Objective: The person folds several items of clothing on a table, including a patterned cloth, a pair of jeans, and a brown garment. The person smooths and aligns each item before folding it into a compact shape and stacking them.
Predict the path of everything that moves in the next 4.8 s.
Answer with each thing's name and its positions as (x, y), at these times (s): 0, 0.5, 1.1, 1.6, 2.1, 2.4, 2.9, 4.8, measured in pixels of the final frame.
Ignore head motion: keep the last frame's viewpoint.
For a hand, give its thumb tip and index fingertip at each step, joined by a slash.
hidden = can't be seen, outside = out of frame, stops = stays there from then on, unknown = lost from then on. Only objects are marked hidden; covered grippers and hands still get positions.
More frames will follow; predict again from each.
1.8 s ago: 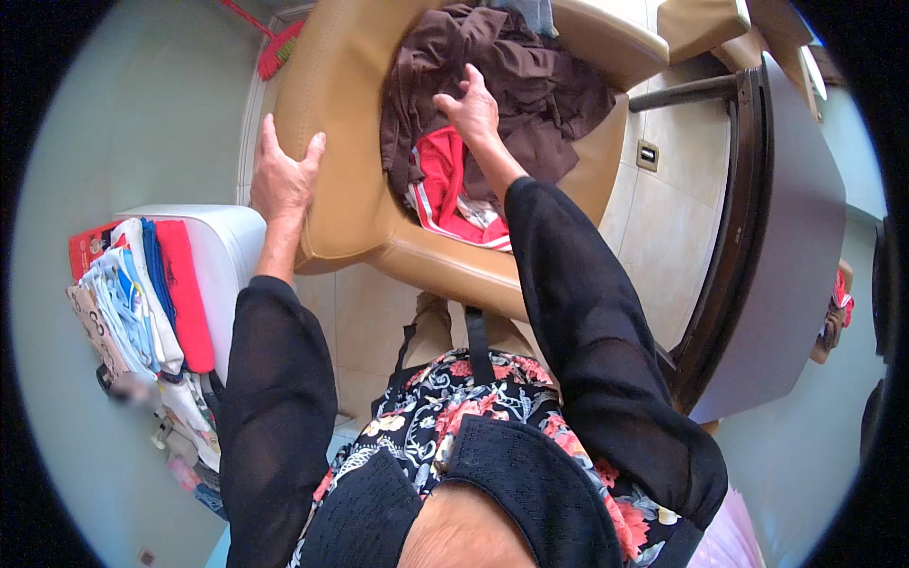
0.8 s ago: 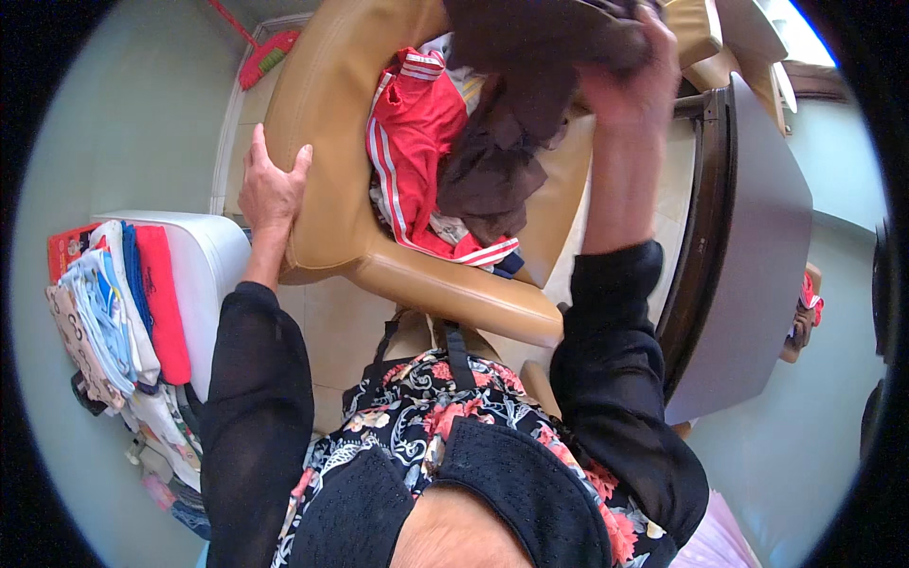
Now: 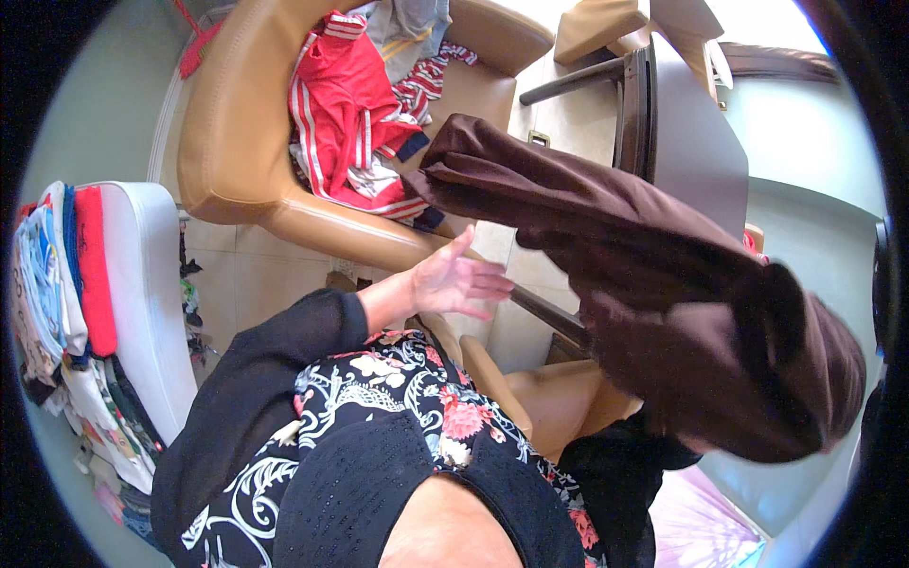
brown long-sleeved garment: (682, 291) (662, 361) (711, 325) (687, 264) (687, 264) (687, 264) (687, 264) (674, 217)
left hand: (471, 224)/(508, 270) (568, 203)/(580, 210) (760, 187)/(752, 194) (666, 230)/(679, 209) (670, 231)/(684, 212) (670, 239)/(685, 225) (674, 232)/(687, 230) (703, 79)/(706, 81)
right hand: (802, 412)/(800, 315) (770, 386)/(770, 360) (731, 399)/(735, 401) (649, 307)/(665, 305) (648, 316)/(663, 310) (648, 319)/(665, 312) (659, 312)/(672, 307) (692, 318)/(694, 315)

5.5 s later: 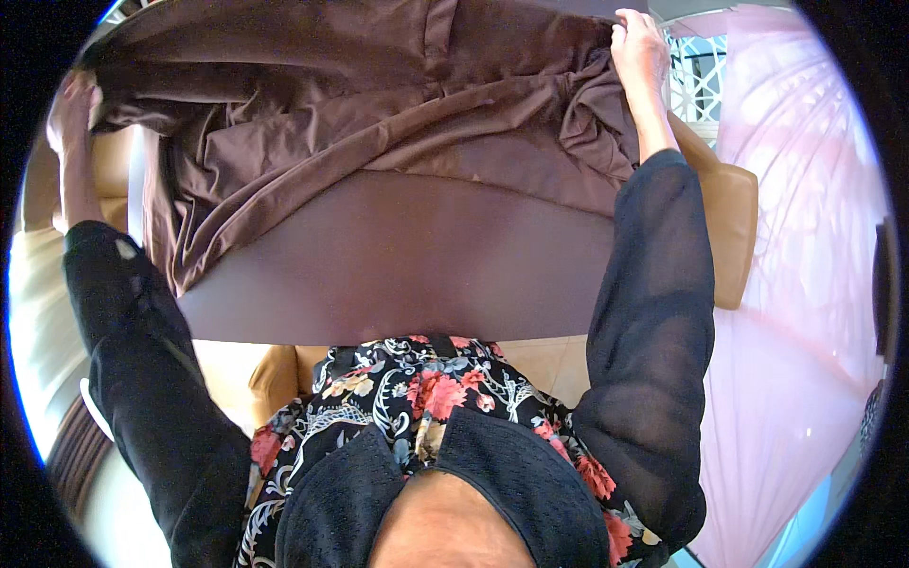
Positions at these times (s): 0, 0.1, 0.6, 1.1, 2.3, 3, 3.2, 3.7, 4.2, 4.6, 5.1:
brown long-sleeved garment: (398, 106) (393, 109) (366, 129) (396, 138) (422, 217) (440, 208) (439, 212) (426, 211) (427, 207) (434, 200) (452, 195)
right hand: (611, 27)/(609, 17) (567, 38)/(562, 27) (558, 105)/(546, 89) (618, 212)/(621, 193) (603, 365)/(607, 356) (641, 355)/(643, 347) (641, 358)/(641, 353) (675, 321)/(670, 310) (689, 317)/(684, 306) (739, 304)/(735, 294) (670, 233)/(660, 203)

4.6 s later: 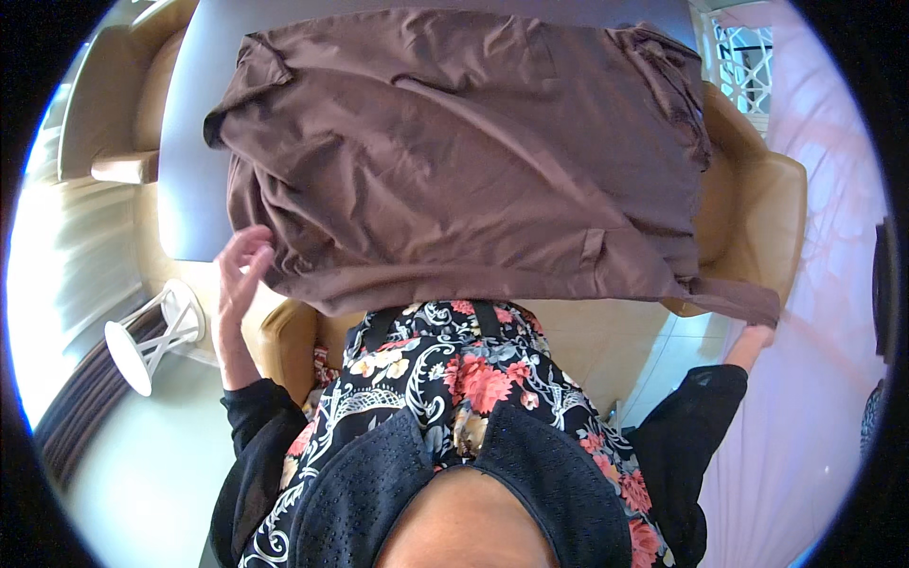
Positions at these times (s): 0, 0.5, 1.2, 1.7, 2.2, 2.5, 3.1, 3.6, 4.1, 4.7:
brown long-sleeved garment: (462, 163) (471, 155) (451, 138) outside outside outside (442, 20) (427, 51) (456, 69) (456, 69)
left hand: (263, 251)/(263, 232) (239, 108)/(206, 85) (147, 37)/(149, 38) (155, 24)/(147, 25) (210, 46)/(161, 43) (169, 38)/(166, 24) (128, 214)/(131, 206) (178, 187)/(172, 192) (152, 161)/(146, 158) unknown
right hand: (775, 308)/(772, 296) (702, 212)/(693, 178) (665, 22)/(670, 22) outside (444, 114)/(453, 80) (444, 110)/(447, 106) (460, 209)/(462, 205) (497, 137)/(494, 115) (526, 108)/(538, 65) (522, 135)/(536, 85)

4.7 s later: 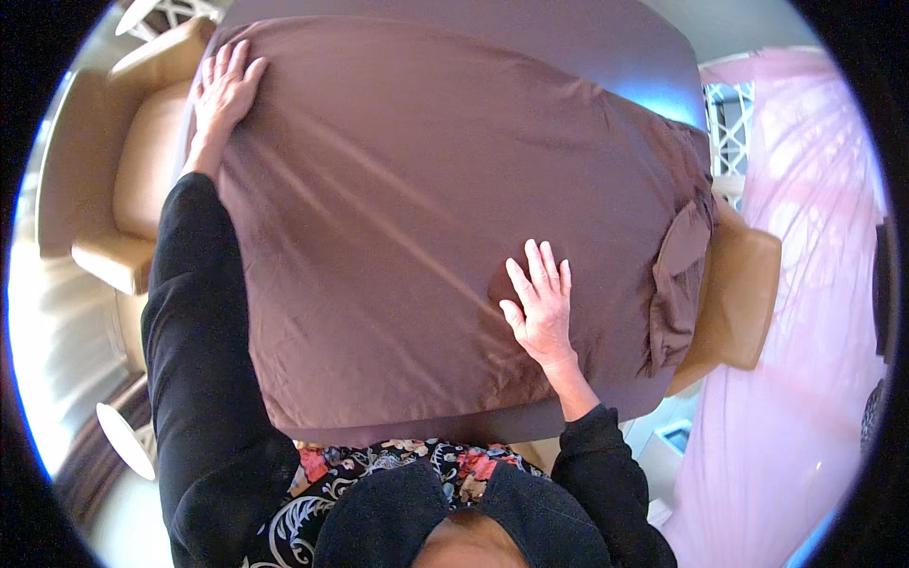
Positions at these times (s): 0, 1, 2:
left hand: (260, 63)/(240, 41) (410, 232)/(414, 191) (473, 330)/(475, 288)
right hand: (505, 300)/(514, 262) (555, 296)/(581, 268) (634, 312)/(664, 295)

